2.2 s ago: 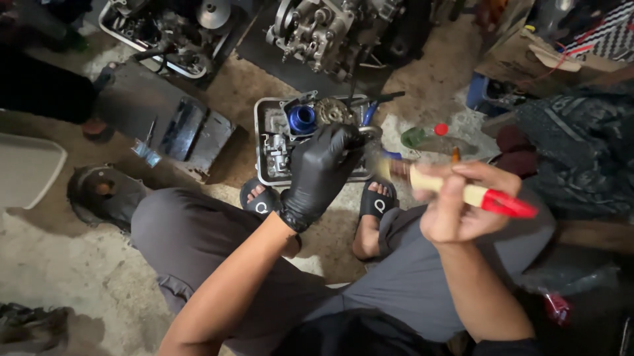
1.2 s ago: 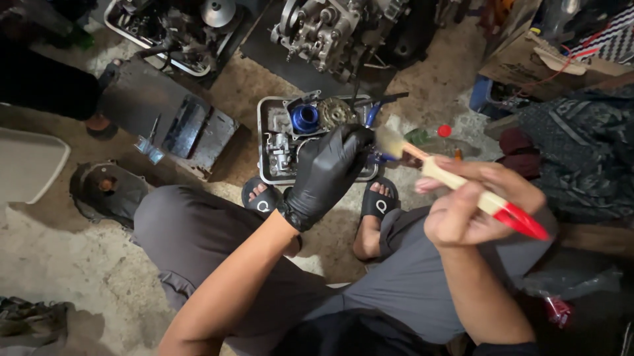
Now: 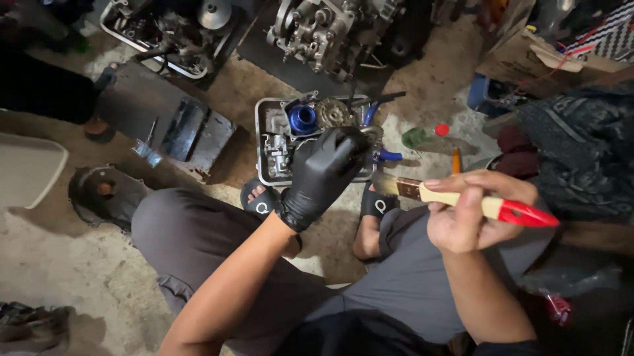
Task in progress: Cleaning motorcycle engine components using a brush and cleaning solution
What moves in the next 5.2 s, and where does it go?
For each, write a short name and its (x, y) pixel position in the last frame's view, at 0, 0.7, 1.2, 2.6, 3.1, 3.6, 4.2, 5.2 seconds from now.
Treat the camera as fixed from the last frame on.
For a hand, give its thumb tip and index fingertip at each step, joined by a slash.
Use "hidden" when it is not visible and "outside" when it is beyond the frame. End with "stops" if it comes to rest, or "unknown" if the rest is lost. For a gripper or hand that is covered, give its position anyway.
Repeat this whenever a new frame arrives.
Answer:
paintbrush with red-tipped handle: (464, 201) (476, 184) (461, 191) (481, 170) (474, 183) (518, 154) (409, 157) (371, 170)
round metal sprocket: (369, 143) (370, 141) (369, 143) (375, 150) (377, 148) (370, 140) (358, 115) (323, 137)
left hand: (363, 147)/(361, 141) (365, 145)/(363, 138) (363, 146)/(360, 138) (369, 167)/(370, 150) (373, 167)/(370, 147) (354, 143)/(358, 129) (343, 121)/(343, 116) (329, 117)/(336, 116)
right hand: (475, 187)/(481, 178) (502, 184)/(511, 178) (469, 179)/(460, 178) (492, 157)/(498, 156) (488, 166)/(493, 166) (565, 158)/(543, 155) (418, 157)/(404, 150) (374, 174)/(367, 167)

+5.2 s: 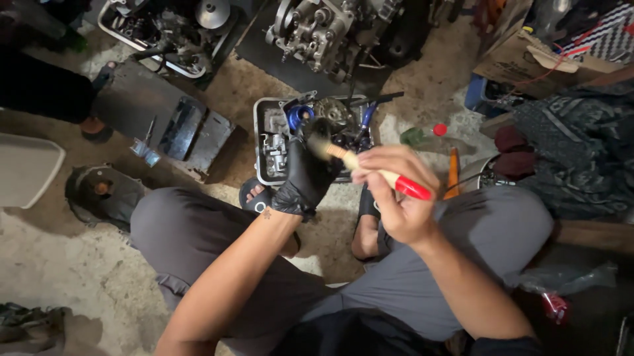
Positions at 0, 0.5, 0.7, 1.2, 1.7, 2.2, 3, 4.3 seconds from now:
paintbrush with red-tipped handle: (369, 169) (381, 155) (378, 160) (401, 162) (386, 165) (379, 183) (397, 167) (387, 184)
round metal sprocket: (321, 136) (323, 141) (317, 137) (329, 146) (329, 144) (331, 143) (335, 145) (330, 141)
left hand: (326, 117)/(333, 115) (323, 117)/(336, 121) (317, 118)/(333, 125) (316, 120)/(337, 133) (315, 117)/(326, 122) (307, 114)/(320, 124) (278, 147)/(288, 152) (277, 155)/(286, 155)
right hand: (372, 173)/(364, 166) (385, 155)/(378, 150) (390, 153)/(381, 155) (400, 157)/(392, 159) (388, 169)/(384, 166) (380, 178)/(374, 178) (390, 169)/(385, 164) (389, 181)/(380, 177)

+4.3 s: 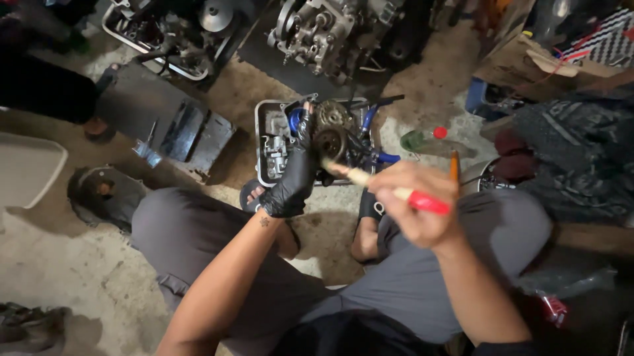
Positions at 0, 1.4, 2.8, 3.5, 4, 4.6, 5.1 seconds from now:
paintbrush with red-tipped handle: (384, 187) (389, 184) (388, 188) (414, 169) (455, 174) (472, 142) (459, 123)
round metal sprocket: (330, 143) (328, 143) (327, 140) (326, 135) (305, 125) (291, 135) (282, 140)
left hand: (277, 156)/(286, 156) (280, 151)/(288, 147) (284, 147)/(292, 139) (295, 93)/(302, 85) (299, 105)/(310, 101) (316, 159)/(306, 151) (285, 133)/(283, 138)
right hand: (386, 184)/(378, 180) (397, 173)/(387, 178) (393, 181)/(382, 180) (429, 162)/(411, 161) (472, 166)/(459, 167) (498, 128)/(478, 133) (487, 107)/(470, 113)

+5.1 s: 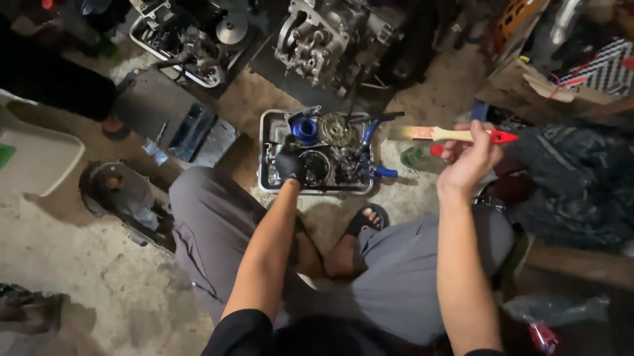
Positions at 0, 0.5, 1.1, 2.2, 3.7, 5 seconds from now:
paintbrush with red-tipped handle: (452, 135) (436, 132) (434, 140) (436, 152) (429, 154) (373, 157)
dark metal rocker arm assembly: hidden hidden hidden hidden (347, 173) (313, 137)
left hand: (292, 139)/(290, 144) (289, 143)/(281, 144) (276, 141)/(277, 145) (302, 175)/(301, 172) (353, 176)/(346, 180) (303, 144)/(307, 136)
right hand: (478, 122)/(463, 127) (453, 118)/(442, 125) (451, 128)/(440, 134) (456, 144)/(441, 146) (446, 146)/(434, 150) (385, 154)/(374, 152)

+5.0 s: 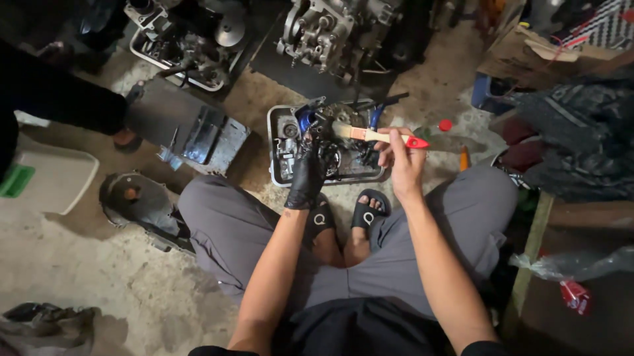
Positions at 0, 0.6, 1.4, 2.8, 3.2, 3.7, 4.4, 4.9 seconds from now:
paintbrush with red-tipped handle: (380, 136) (380, 150) (388, 141) (402, 134) (394, 135) (375, 148) (378, 160) (385, 141)
dark metal rocker arm assembly: (317, 127) (318, 143) (326, 148) (334, 143) (334, 148) (324, 149) (331, 151) (334, 147)
left hand: (309, 134)/(311, 126) (320, 139)/(319, 133) (330, 140)/(329, 136) (332, 136)/(333, 132) (326, 138)/(329, 137) (314, 140)/(326, 137) (328, 144)/(321, 143) (335, 144)/(330, 138)
right hand: (392, 132)/(380, 132) (392, 137)/(380, 141) (402, 135)/(394, 137) (411, 135)/(403, 134) (407, 133)/(398, 132) (383, 141)/(376, 144) (381, 148)/(374, 157) (390, 140)/(384, 141)

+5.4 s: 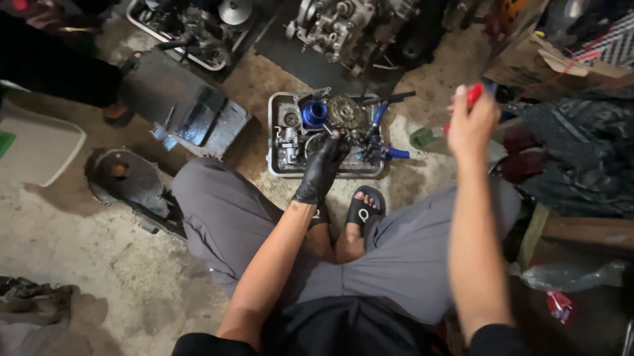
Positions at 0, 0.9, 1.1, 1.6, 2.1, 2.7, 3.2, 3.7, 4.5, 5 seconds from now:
paintbrush with red-tipped handle: (466, 104) (433, 117) (431, 118) (428, 124) (423, 122) (447, 95) (417, 142) (377, 153) (385, 149) (393, 145)
dark metal rocker arm assembly: (335, 138) (331, 141) (327, 141) (324, 142) (320, 129) (326, 124) (330, 133) (341, 135) (338, 142) (338, 140)
plastic bottle with red cap: (428, 138) (428, 138) (428, 138) (396, 142) (398, 132) (356, 67) (354, 144) (345, 183) (341, 171) (345, 166)
left hand: (336, 139)/(334, 131) (316, 125)/(338, 127) (318, 124)/(334, 130) (313, 127)/(321, 135) (322, 123)/(327, 118) (325, 119)/(322, 114) (329, 123)/(331, 123) (334, 128)/(340, 127) (336, 129)/(341, 130) (326, 123)/(344, 124)
right hand: (461, 88)/(462, 92) (424, 130)/(439, 114) (417, 139)/(431, 124) (416, 139)/(430, 124) (407, 132)/(422, 119) (423, 100)/(452, 79) (371, 148)/(386, 125) (356, 171)/(372, 166) (359, 175)/(365, 156) (363, 169)/(369, 149)

